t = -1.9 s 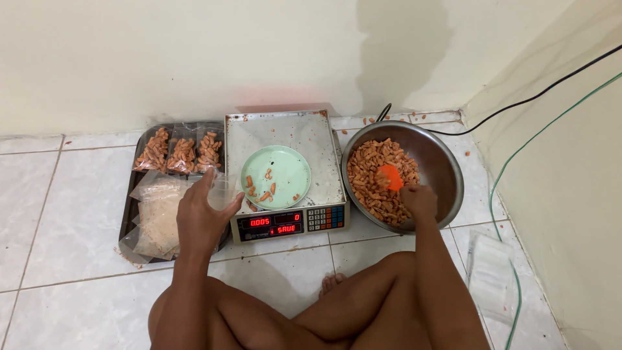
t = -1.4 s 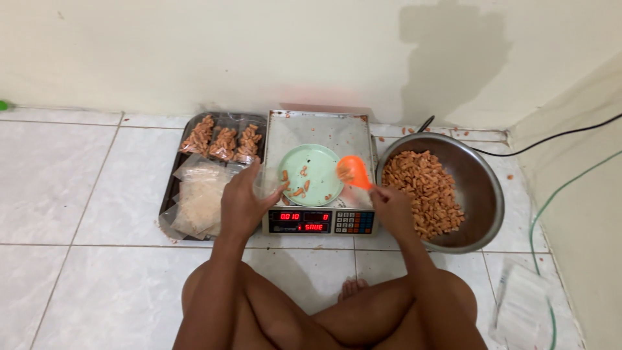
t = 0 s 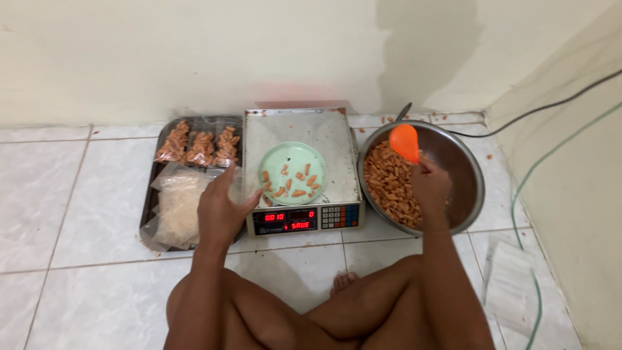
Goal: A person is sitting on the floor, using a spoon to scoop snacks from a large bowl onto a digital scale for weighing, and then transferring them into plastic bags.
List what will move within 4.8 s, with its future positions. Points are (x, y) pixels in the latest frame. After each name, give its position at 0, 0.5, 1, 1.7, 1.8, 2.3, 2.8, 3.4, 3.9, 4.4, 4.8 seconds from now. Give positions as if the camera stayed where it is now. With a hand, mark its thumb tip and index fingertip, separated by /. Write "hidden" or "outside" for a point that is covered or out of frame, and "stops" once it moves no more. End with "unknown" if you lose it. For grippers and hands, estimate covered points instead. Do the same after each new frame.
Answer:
orange plastic spoon: (408, 149) (384, 179) (363, 166) (424, 162) (426, 169) (404, 171) (410, 158) (395, 163) (350, 163) (322, 165) (325, 162)
right hand: (417, 168)/(418, 162) (398, 191)/(396, 196) (381, 180)/(375, 184) (431, 179)/(432, 176) (434, 186)/(436, 183) (417, 184)/(412, 179) (421, 166)/(417, 172) (403, 177)/(400, 178) (372, 169)/(367, 184) (339, 173)/(336, 169) (343, 171)/(340, 168)

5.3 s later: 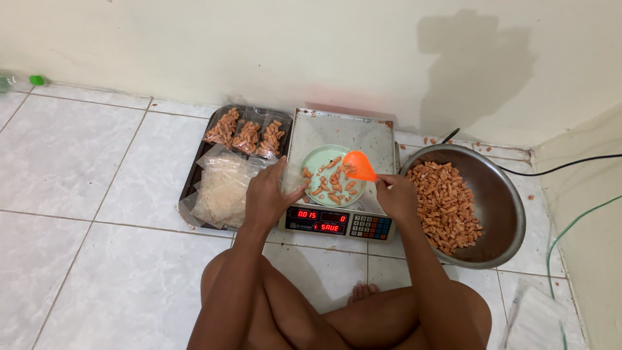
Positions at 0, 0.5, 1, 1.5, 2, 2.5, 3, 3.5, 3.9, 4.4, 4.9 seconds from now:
orange plastic spoon: (363, 169) (370, 169) (447, 192) (425, 198) (436, 206) (433, 198) (375, 181) (362, 175) (366, 173) (419, 161) (455, 212)
right hand: (383, 179)/(380, 174) (382, 180)/(383, 172) (457, 207)/(453, 206) (433, 211)/(435, 216) (455, 212)/(453, 224) (446, 214)/(445, 225) (393, 196)/(391, 191) (380, 187)/(376, 182) (383, 188)/(380, 183) (432, 180)/(435, 176) (470, 225)/(467, 227)

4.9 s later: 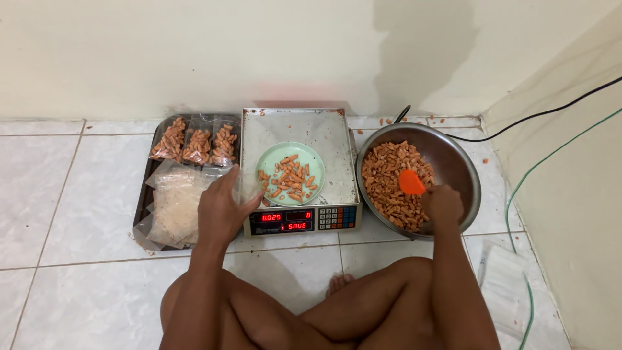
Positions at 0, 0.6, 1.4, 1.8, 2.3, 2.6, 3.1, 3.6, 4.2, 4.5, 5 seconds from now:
orange plastic spoon: (415, 185) (412, 183) (404, 191) (346, 168) (318, 165) (322, 164) (325, 160) (324, 160) (322, 162) (324, 163) (368, 152)
right hand: (430, 195)/(429, 197) (422, 195)/(423, 190) (419, 204)/(417, 205) (368, 180)/(362, 183) (336, 175)/(333, 173) (340, 173)/(338, 172) (344, 171)/(342, 168) (342, 170)/(339, 168) (341, 172)/(339, 169) (341, 174)/(339, 172) (387, 168)/(383, 168)

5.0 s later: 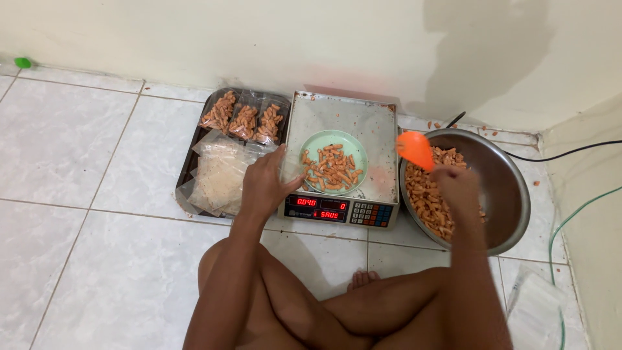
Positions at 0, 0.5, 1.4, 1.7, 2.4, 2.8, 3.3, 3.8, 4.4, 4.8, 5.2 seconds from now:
orange plastic spoon: (420, 155) (465, 192) (378, 158) (363, 176) (356, 160) (331, 155) (349, 165) (347, 163) (347, 154) (350, 173) (346, 166)
small clear plastic bag: (289, 166) (290, 165) (288, 168) (291, 174) (300, 174) (294, 169) (288, 170) (277, 179) (291, 173) (292, 173) (280, 177)
left hand: (305, 176)/(283, 145) (306, 178)/(286, 145) (305, 178)/(283, 147) (303, 186)/(288, 154) (313, 186)/(297, 151) (319, 176)/(291, 145) (307, 175)/(282, 151) (307, 188)/(289, 159) (318, 181)/(292, 152) (316, 182)/(290, 156) (312, 188)/(290, 160)
right hand: (438, 175)/(432, 174) (477, 211)/(475, 211) (392, 169)/(393, 159) (376, 185)/(378, 179) (377, 176)/(374, 171) (346, 172)/(349, 162) (363, 176)/(365, 170) (365, 177)/(364, 173) (363, 169)/(364, 161) (365, 185)/(365, 180) (365, 180)/(364, 174)

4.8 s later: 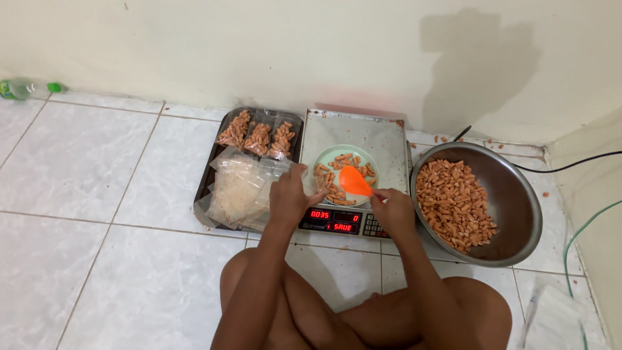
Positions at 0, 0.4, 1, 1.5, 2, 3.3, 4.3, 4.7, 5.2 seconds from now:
orange plastic spoon: (360, 185) (355, 177) (359, 175) (350, 192) (352, 178) (352, 176) (357, 166) (352, 171) (339, 169)
small clear plastic bag: (304, 185) (293, 189) (297, 180) (283, 190) (293, 186) (298, 182) (304, 181) stops
right hand: (374, 196)/(374, 192) (374, 191)/(373, 186) (374, 186)/(376, 179) (369, 205)/(365, 202) (373, 193)/(370, 188) (367, 191)/(367, 187) (370, 179)/(371, 174) (368, 184)/(361, 186) (357, 181)/(354, 172)

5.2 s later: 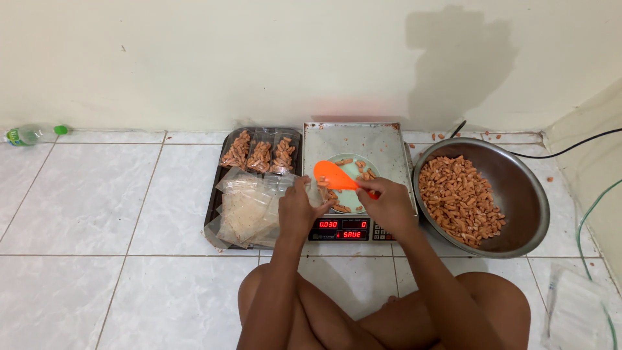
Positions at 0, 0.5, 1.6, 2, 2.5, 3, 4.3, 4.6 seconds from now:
orange plastic spoon: (342, 180) (358, 179) (347, 178) (355, 177) (364, 172) (348, 191) (343, 193) (335, 195)
small clear plastic bag: (312, 195) (310, 192) (318, 197) (328, 196) (326, 196) (302, 195) (273, 188) (271, 189)
left hand: (335, 207)/(307, 181) (330, 203)/(302, 181) (343, 206)/(313, 180) (358, 205)/(322, 178) (349, 202)/(318, 179) (324, 202)/(298, 181) (295, 185)/(263, 172) (292, 187)/(259, 173)
right hand: (361, 190)/(357, 181) (373, 189)/(372, 183) (367, 189)/(362, 180) (375, 189)/(369, 177) (379, 186)/(376, 174) (365, 197)/(361, 197) (361, 207)/(362, 196) (350, 208)/(352, 199)

